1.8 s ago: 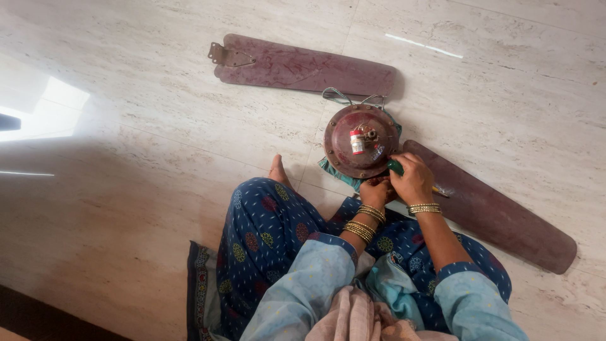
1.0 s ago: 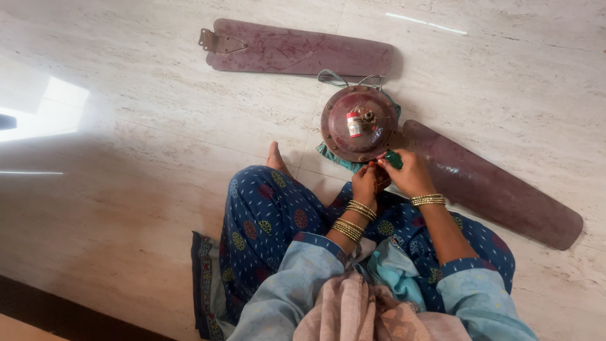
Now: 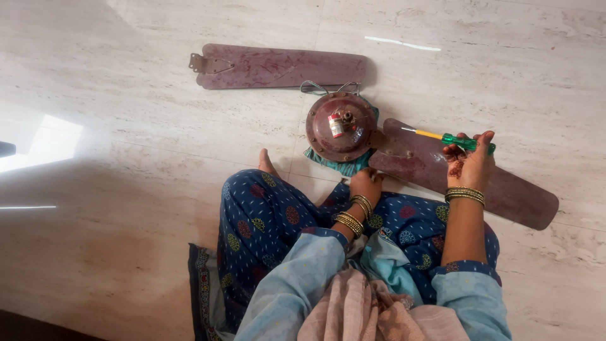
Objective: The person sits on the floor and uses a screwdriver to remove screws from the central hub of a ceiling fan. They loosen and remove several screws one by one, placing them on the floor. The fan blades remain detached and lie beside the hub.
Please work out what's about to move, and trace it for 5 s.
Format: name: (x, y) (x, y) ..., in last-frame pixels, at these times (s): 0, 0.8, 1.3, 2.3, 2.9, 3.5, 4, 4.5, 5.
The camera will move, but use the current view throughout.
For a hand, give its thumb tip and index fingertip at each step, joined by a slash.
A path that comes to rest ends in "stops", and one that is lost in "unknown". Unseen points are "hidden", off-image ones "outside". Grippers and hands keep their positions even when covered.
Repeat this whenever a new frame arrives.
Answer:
green-handled screwdriver: (451, 139) (426, 140) (338, 133) (321, 126) (321, 126) (320, 126) (318, 126) (324, 118) (331, 116)
left hand: (381, 176)/(374, 174) (330, 166)/(332, 163) (291, 151)/(315, 144) (288, 155)/(317, 146) (289, 156)/(319, 147) (289, 157)/(316, 146) (303, 139)/(291, 118) (324, 131)/(322, 109) (312, 129)/(315, 121)
right hand: (495, 133)/(477, 139) (456, 129)/(453, 133) (337, 129)/(347, 124) (320, 122)/(328, 113) (318, 122)/(328, 112) (315, 121)/(326, 113) (313, 123)/(320, 114) (305, 123)/(312, 116) (305, 109)/(318, 126)

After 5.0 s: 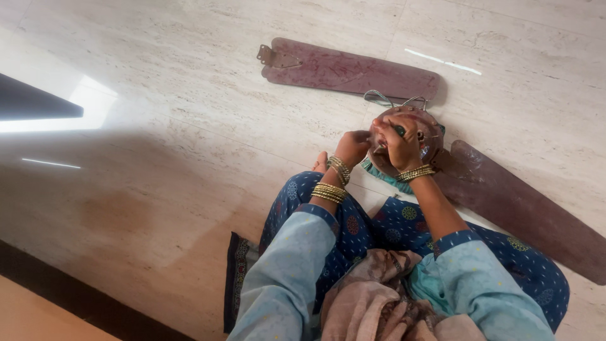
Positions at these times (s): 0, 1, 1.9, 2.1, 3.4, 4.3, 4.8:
left hand: (369, 140)/(373, 133) (364, 146)/(376, 143) (381, 141)/(384, 135) (382, 142)/(383, 136) (383, 142)/(386, 135) (388, 140)/(387, 133) (388, 140)/(385, 131)
right hand: (378, 120)/(387, 139) (377, 137)/(385, 130) (382, 129)/(396, 116) (388, 128)/(393, 110) (394, 125)/(400, 111) stops

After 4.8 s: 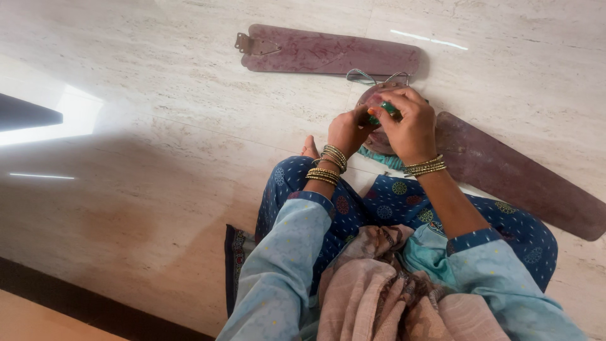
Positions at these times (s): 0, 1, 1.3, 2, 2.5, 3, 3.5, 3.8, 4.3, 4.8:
green-handled screwdriver: (383, 112) (385, 111) (382, 110) (380, 107) (396, 103) (384, 147) (382, 146) (382, 147) (375, 143) (475, 180)
left hand: (375, 122)/(371, 113) (375, 124)/(370, 113) (373, 123)/(368, 118) (373, 122)/(368, 118) (360, 134)/(353, 103) (351, 118)/(347, 116) (349, 114)/(345, 114) (350, 115)/(346, 116) (353, 123)/(355, 120) (362, 132)/(360, 131)
right hand: (374, 108)/(381, 93) (373, 109)/(380, 95) (371, 110)/(378, 94) (374, 112)/(380, 94) (393, 96)/(400, 86) (364, 136)/(366, 137) (365, 140)/(361, 134) (362, 137)/(359, 133) (373, 145)/(373, 137) (499, 155)/(493, 151)

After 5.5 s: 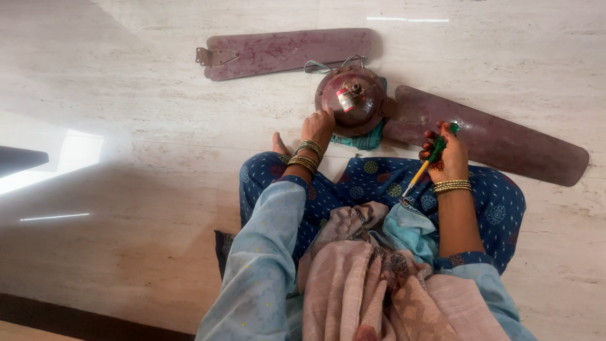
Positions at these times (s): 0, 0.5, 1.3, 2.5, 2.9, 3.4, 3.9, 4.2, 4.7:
green-handled screwdriver: (434, 154) (428, 157) (426, 152) (342, 112) stops
left hand: (327, 119)/(326, 116) (319, 115)/(317, 126) (367, 174)/(362, 164) (378, 177)/(369, 174) (337, 142)/(336, 142) (290, 112)/(295, 113) stops
right hand: (447, 123)/(438, 126) (435, 128)/(428, 131) (447, 126)/(444, 126) (337, 104)/(350, 96) (337, 105)/(350, 87) (334, 101)/(348, 87) stops

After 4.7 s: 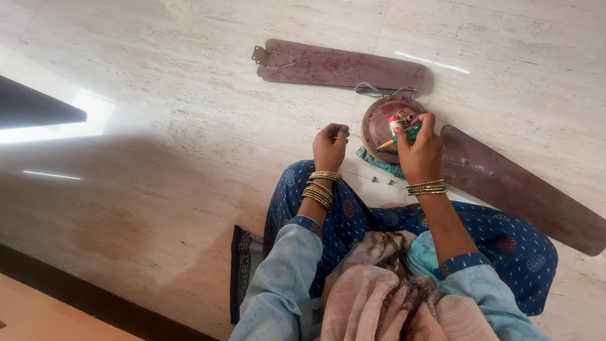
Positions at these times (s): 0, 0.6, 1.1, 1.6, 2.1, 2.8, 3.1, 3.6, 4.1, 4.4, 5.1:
green-handled screwdriver: (401, 136) (400, 137) (389, 130) (382, 135) (385, 124) (390, 118) (394, 121) (399, 128) (395, 131) (399, 132) (398, 122)
left hand: (344, 128)/(346, 130) (345, 127)/(347, 130) (361, 143)/(366, 124) (377, 143)/(383, 122) (380, 137)/(384, 120) (383, 131)/(385, 118) (384, 134)/(386, 119) (386, 137)/(390, 124) (385, 142)/(389, 124) (388, 142)/(389, 126) (387, 138)/(386, 128)
right hand: (396, 128)/(415, 121) (394, 128)/(412, 122) (376, 128)/(390, 118) (378, 137)/(378, 129) (376, 132)/(385, 124) (389, 123)/(389, 107) (389, 125)/(389, 112) (386, 129)/(392, 115) (385, 133)/(391, 121) (392, 136)/(390, 124) (385, 124)/(394, 111)

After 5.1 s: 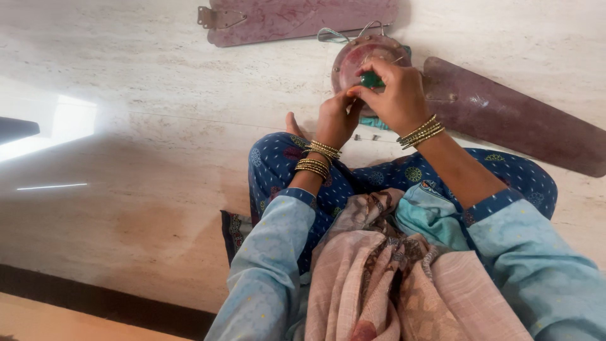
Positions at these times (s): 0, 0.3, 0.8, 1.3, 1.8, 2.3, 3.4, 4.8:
right hand: (353, 88)/(361, 70) (351, 92)/(355, 72) (365, 83)/(359, 64) (351, 92)/(357, 75) (357, 89)/(371, 70) (362, 91)/(359, 72) (349, 94)/(356, 71) (349, 90)/(348, 68)

